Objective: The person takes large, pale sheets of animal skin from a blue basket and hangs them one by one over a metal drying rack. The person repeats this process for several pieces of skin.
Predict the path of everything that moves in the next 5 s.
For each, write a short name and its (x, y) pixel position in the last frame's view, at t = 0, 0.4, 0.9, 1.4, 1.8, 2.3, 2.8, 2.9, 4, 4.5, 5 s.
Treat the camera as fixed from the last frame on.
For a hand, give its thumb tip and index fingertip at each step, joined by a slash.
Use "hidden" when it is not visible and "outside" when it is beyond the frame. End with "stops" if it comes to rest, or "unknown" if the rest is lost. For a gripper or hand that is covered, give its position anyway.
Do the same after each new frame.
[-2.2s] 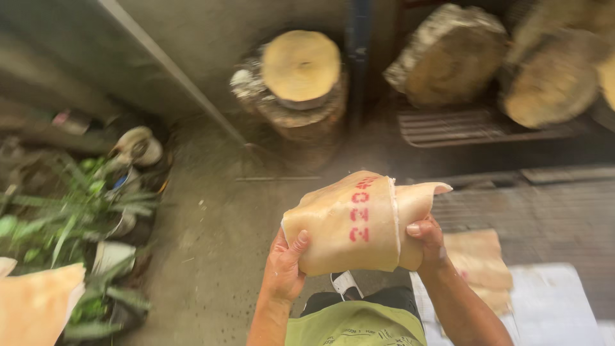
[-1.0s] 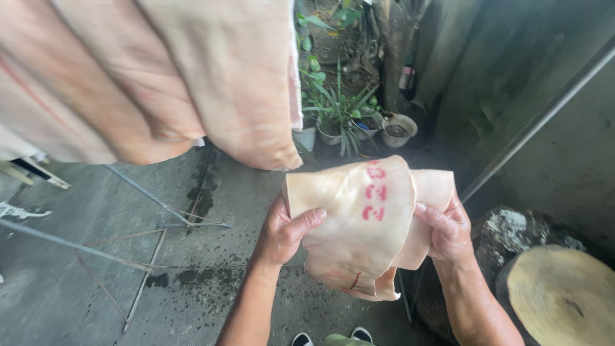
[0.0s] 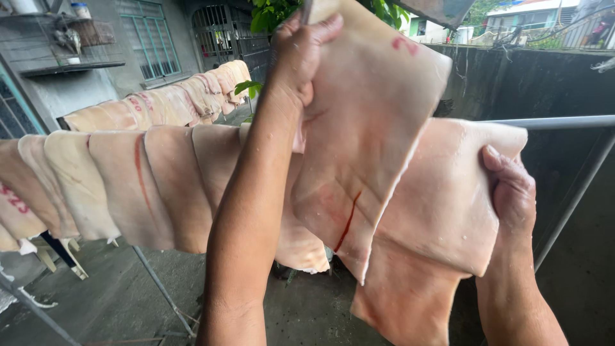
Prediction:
stamped pale skin sheet with red streak: (365, 125) (341, 75) (334, 155) (345, 177) (338, 175) (328, 189) (328, 189) (328, 189) (349, 167) (358, 173) (360, 175)
pinkish rectangular skin sheet: (432, 226) (448, 248) (446, 258) (455, 236) (437, 160) (382, 166) (396, 183) (390, 180) (413, 183) (439, 176) (438, 175)
left hand: (339, 22)/(341, 9) outside (331, 97)/(330, 95) (323, 118)/(313, 122) (345, 114)/(314, 131) (371, 156)/(360, 103) (381, 142)/(363, 109) (383, 140)/(365, 106) (364, 153)/(327, 133) (351, 171)/(344, 156) (355, 170)/(344, 149)
right hand: (489, 154)/(490, 135) (499, 192)/(496, 177) (497, 205)/(495, 192) (511, 178)/(504, 158) (489, 37)/(484, 29) (413, 95)/(415, 91) (428, 142)/(439, 140) (419, 145)/(430, 136) (445, 162)/(439, 140) (476, 161)/(475, 143) (476, 158)/(473, 135)

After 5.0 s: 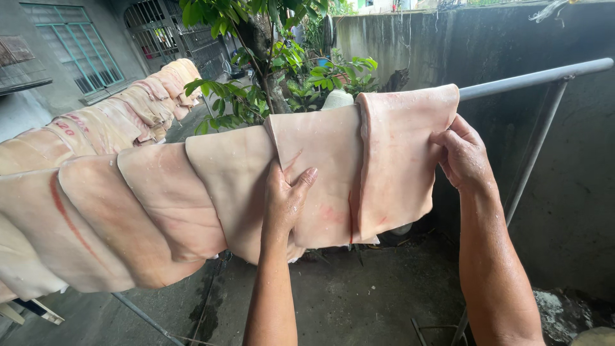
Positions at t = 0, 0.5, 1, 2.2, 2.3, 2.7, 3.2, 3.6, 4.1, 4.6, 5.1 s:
stamped pale skin sheet with red streak: (322, 173) (303, 169) (296, 171) (307, 174) (305, 175) (300, 177) (297, 174) (297, 177) (290, 193) stops
pinkish rectangular skin sheet: (402, 159) (377, 182) (368, 172) (370, 165) (363, 157) (356, 174) (354, 173) (364, 174) (353, 177) (349, 174) (347, 177)
left hand: (314, 171)/(299, 149) (312, 178)/(302, 154) (310, 182)/(301, 158) (312, 183)/(299, 162) (312, 184)/(300, 160) (309, 184)/(299, 160) (314, 180)/(300, 158) (317, 178)/(301, 157) (281, 139)/(279, 128) (276, 161)/(271, 162) (279, 165)/(264, 160)
right hand: (436, 135)/(429, 112) (414, 136)/(405, 122) (388, 127)/(390, 123) (397, 97)/(389, 94) (382, 78)/(375, 75) (391, 91)/(382, 94) (398, 121)/(398, 117) (392, 127)/(393, 118) (386, 131)/(377, 115) (379, 140)/(370, 125) (377, 140)/(372, 123)

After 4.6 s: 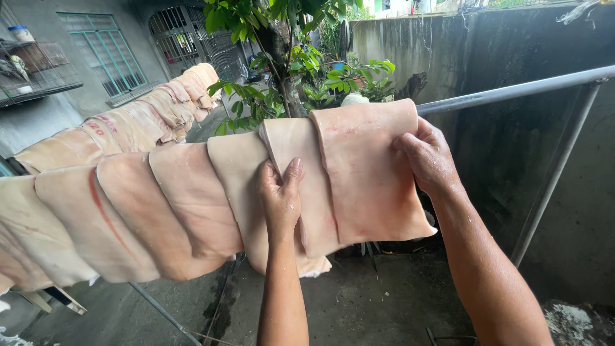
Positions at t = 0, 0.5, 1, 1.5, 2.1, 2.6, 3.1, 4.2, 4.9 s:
stamped pale skin sheet with red streak: (307, 183) (310, 186) (300, 168) (300, 168) (300, 168) (300, 168) (300, 168) hidden hidden
left hand: (296, 161)/(291, 161) (299, 165)/(284, 160) (300, 179)/(268, 167) (341, 191)/(315, 173) (361, 194)/(335, 173) (443, 202)/(424, 167) (532, 310)/(536, 255) unknown
right hand: (398, 141)/(390, 126) (396, 142)/(392, 124) (401, 141)/(402, 130) (416, 147)/(423, 132) (422, 153)/(428, 137) (490, 184)/(499, 161) (590, 338)/outside unknown

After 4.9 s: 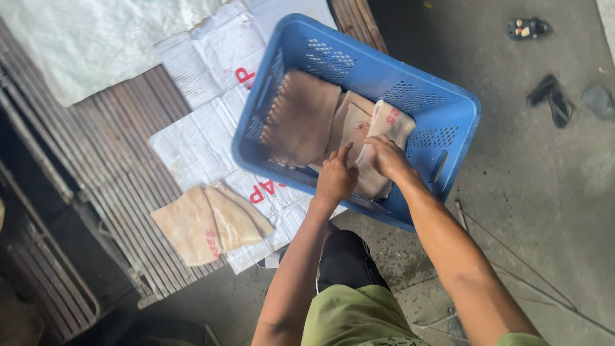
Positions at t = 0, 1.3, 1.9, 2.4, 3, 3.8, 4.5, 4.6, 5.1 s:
long skin sheet stamped 1204425: (386, 135) (284, 134) (336, 118) (315, 97) stops
bunch of small pale skin sheets: (351, 135) (366, 131) (370, 150) (361, 102) (350, 135) (330, 137) (373, 134) (379, 141) (363, 163)
left hand: (352, 168)/(349, 141) (298, 131)/(285, 113) (344, 116)/(336, 102) (356, 123)/(353, 117) (346, 126)/(346, 124) (331, 125)/(328, 111) (363, 137)/(364, 125) (364, 138)/(364, 127) (334, 164)/(334, 145)
right hand: (374, 155)/(364, 143) (386, 134)/(371, 117) (386, 152)/(386, 150) (396, 104)/(386, 105) (369, 131)/(366, 127) (375, 148)/(386, 132) (408, 158)/(395, 136) (417, 158)/(399, 134) (413, 171)/(390, 141)

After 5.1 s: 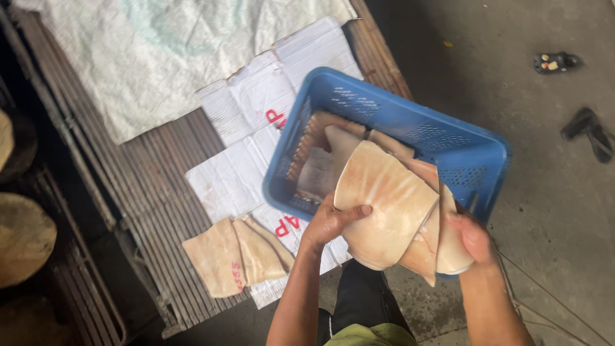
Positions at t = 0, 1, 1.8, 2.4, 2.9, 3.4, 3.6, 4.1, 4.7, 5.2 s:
long skin sheet stamped 1204425: (338, 144) (338, 144) (338, 144) (338, 144) (357, 159) (376, 159) (377, 158) (336, 146) (318, 160) outside
bunch of small pale skin sheets: (396, 210) (182, 296) (192, 267) (192, 267) (192, 267) (192, 267) (192, 267) (192, 267) (192, 267) hidden
curved pinkish skin sheet: hidden hidden hidden (384, 170) (384, 174) (388, 187) (384, 184) (360, 181) (372, 190) (321, 328)
left hand: (368, 212)/(367, 191) (145, 320)/(151, 308) (199, 257)/(173, 239) (353, 206)/(342, 188) (359, 173)/(344, 173) (369, 178)/(370, 171) (369, 168)/(368, 162) (331, 159)/(328, 154) (306, 171)/(298, 158) outside
right hand: (450, 223)/(424, 189) (186, 291)/(181, 273) (214, 254)/(210, 241) (382, 176)/(391, 163) (379, 185)/(390, 190) (378, 190)/(374, 192) (387, 185)/(382, 184) (383, 190)/(367, 173) (374, 197)/(374, 191) (341, 344)/(338, 324)

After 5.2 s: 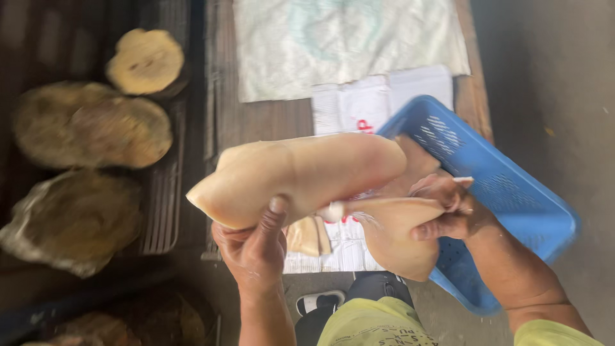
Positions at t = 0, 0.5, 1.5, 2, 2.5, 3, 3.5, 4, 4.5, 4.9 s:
long skin sheet stamped 1204425: (298, 178) outside outside hidden hidden hidden hidden hidden hidden hidden
curved pinkish skin sheet: (404, 226) (142, 309) outside outside outside outside hidden outside hidden hidden
left hand: (278, 200)/(263, 174) outside outside unknown
right hand: (414, 240)/(417, 227) outside/(104, 318) outside outside outside outside unknown

